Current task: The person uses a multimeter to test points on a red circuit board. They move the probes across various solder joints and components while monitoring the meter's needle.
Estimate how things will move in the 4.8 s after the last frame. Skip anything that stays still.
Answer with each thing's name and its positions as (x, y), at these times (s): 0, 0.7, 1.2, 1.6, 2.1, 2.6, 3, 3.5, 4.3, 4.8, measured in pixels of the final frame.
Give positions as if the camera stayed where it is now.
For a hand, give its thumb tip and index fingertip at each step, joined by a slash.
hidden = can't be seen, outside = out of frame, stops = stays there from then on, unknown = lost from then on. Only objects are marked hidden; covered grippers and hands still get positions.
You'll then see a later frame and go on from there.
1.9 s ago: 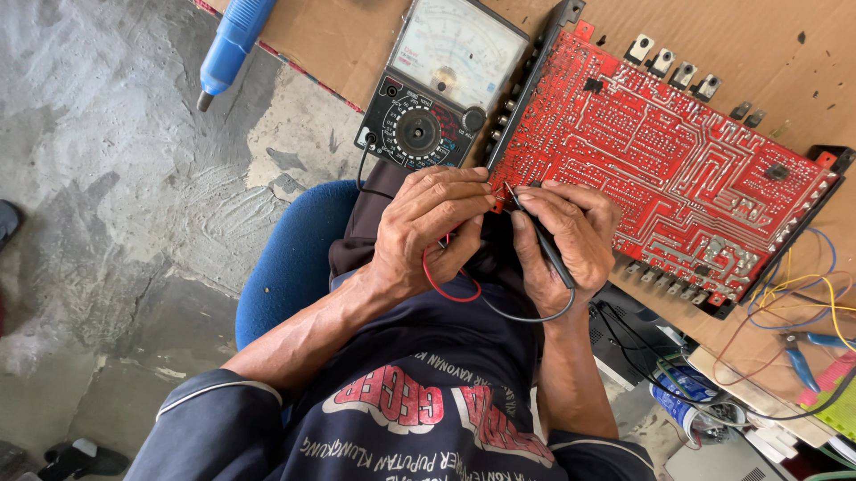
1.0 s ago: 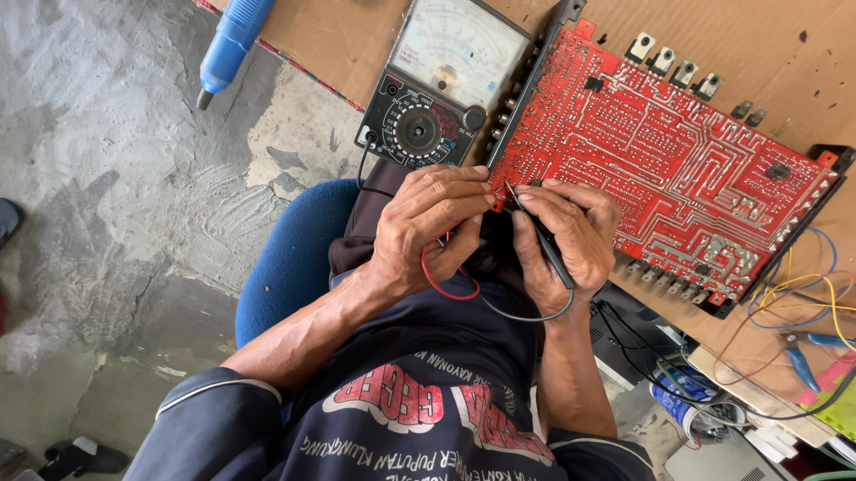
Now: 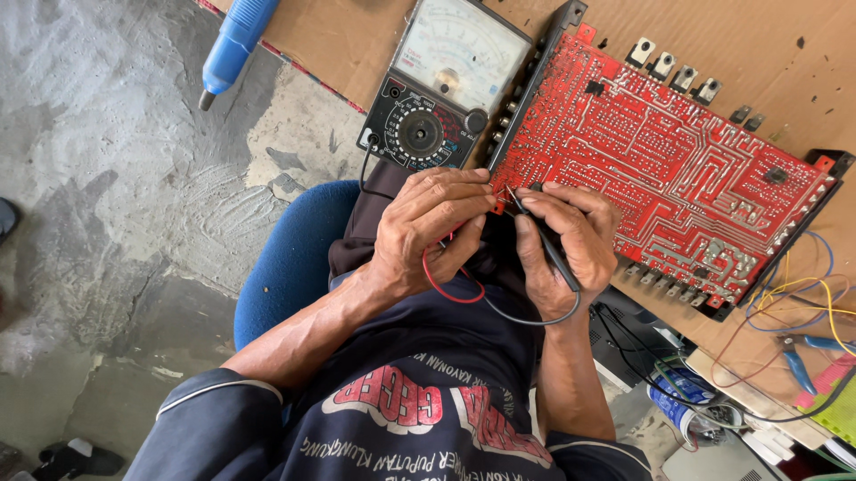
right hand: (515, 214)/(523, 202) (511, 215)/(521, 200) (527, 210)/(538, 193) (515, 217)/(527, 208) (512, 214)/(525, 203) stops

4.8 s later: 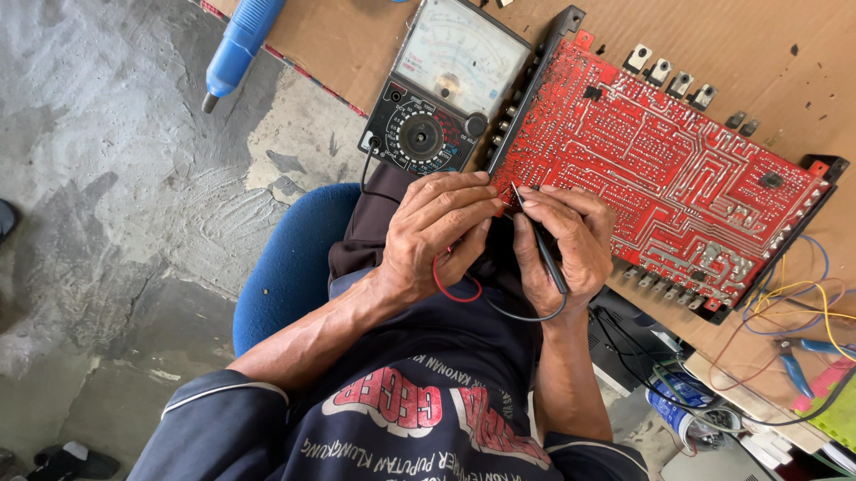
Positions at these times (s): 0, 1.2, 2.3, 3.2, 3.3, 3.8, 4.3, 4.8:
black multimeter probe: (544, 247) (541, 251) (552, 228) stops
left hand: (492, 217)/(503, 206) (486, 222)/(495, 213) (495, 198)/(504, 187) (494, 193)/(504, 180) (494, 193)/(503, 180) (493, 196)/(504, 183) stops
right hand: (513, 216)/(522, 204) (513, 216)/(525, 208) (522, 189)/(531, 184) (520, 192)/(530, 186) (519, 193)/(528, 187) (521, 195)/(527, 188) (527, 196)/(536, 190) (520, 193)/(530, 187)

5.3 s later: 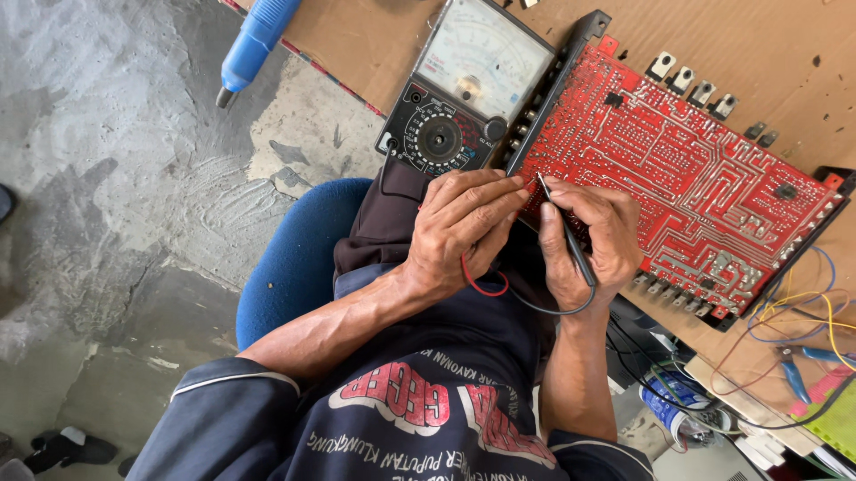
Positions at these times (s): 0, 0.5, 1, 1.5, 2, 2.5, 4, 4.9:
black multimeter probe: (571, 240) (572, 241) (568, 241) (570, 242) (569, 238) (571, 236) (597, 213) (604, 228)
red multimeter probe: (494, 220) (493, 216) (495, 213) (493, 212) (490, 213) (493, 211) (506, 201) (500, 207)
left hand: (516, 207)/(529, 195) (515, 205)/(524, 190) (515, 203)/(530, 189) (514, 202)/(528, 191) (512, 203)/(524, 194) (514, 203)/(526, 191) (534, 191)/(539, 170) (530, 196)/(539, 177)
right hand: (541, 201)/(550, 195) (542, 206)/(552, 198) (537, 206)/(545, 197) (538, 205)/(549, 197) (536, 202)/(547, 192) (539, 201)/(549, 190) (568, 179)/(582, 172) (572, 186)/(572, 186)

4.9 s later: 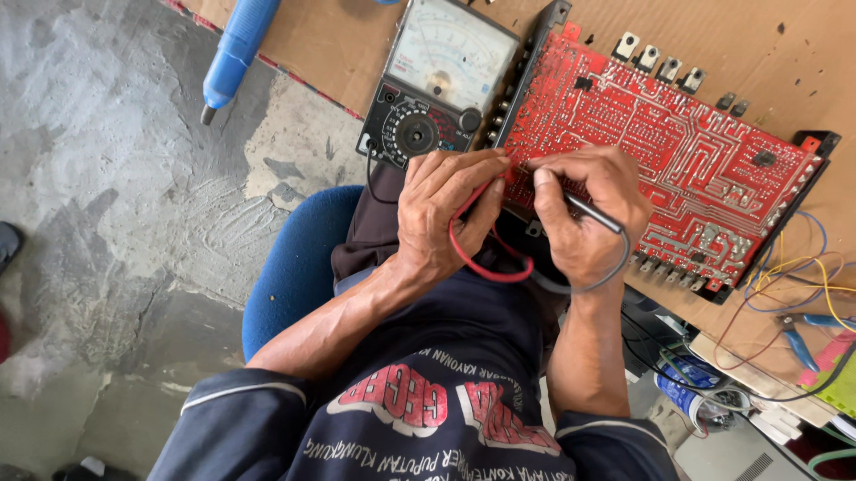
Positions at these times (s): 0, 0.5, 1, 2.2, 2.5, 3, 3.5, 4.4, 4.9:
red multimeter probe: (477, 194) (478, 196) (493, 189) stops
left hand: (505, 181)/(511, 161) (504, 184)/(509, 167) (517, 175)/(524, 158) stops
right hand: (544, 167)/(545, 167) (537, 186)/(558, 172) (543, 184)/(558, 176) (538, 171)/(552, 160) (536, 169)/(551, 161) (543, 171)/(556, 165) stops

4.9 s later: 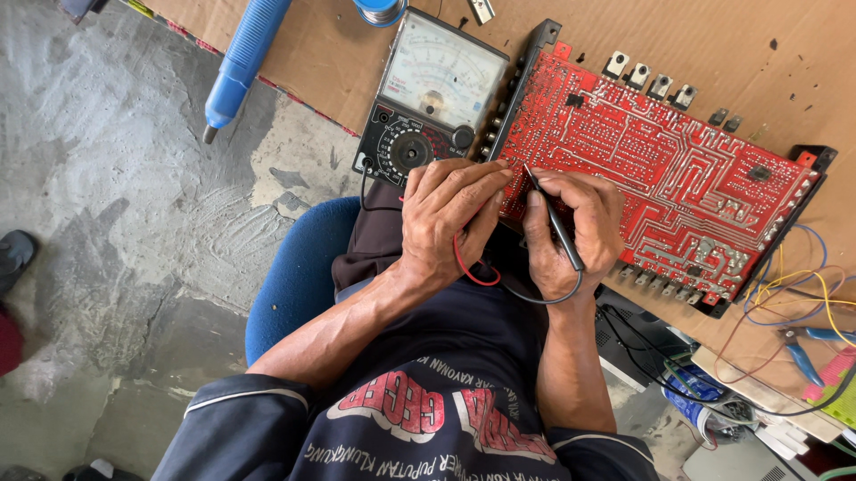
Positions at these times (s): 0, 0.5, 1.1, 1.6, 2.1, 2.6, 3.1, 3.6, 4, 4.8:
black multimeter probe: (559, 224) (559, 224) (558, 225) (556, 227) (579, 209) (574, 204) (584, 211) (589, 237) (590, 241) (598, 294)
red multimeter probe: (483, 204) (484, 206) (484, 205) (485, 205) (482, 210) (491, 191) (492, 191) (500, 198) (503, 204) (492, 278)
left hand: (502, 190)/(512, 175) (506, 193)/(514, 178) (504, 192)/(514, 174) (503, 193)/(514, 175) (505, 198)/(514, 181) (519, 175)/(527, 161) (519, 176)/(531, 163) (522, 177)/(536, 164) (528, 182)/(538, 165) (515, 266)/(523, 251)
right hand: (530, 188)/(541, 182) (532, 190)/(543, 184) (531, 189)/(542, 182) (527, 192)/(541, 183) (553, 177)/(569, 164) (543, 175)/(559, 160) (554, 179)/(566, 167) (562, 206)/(578, 196) (563, 208)/(587, 193) (572, 263)/(592, 242)

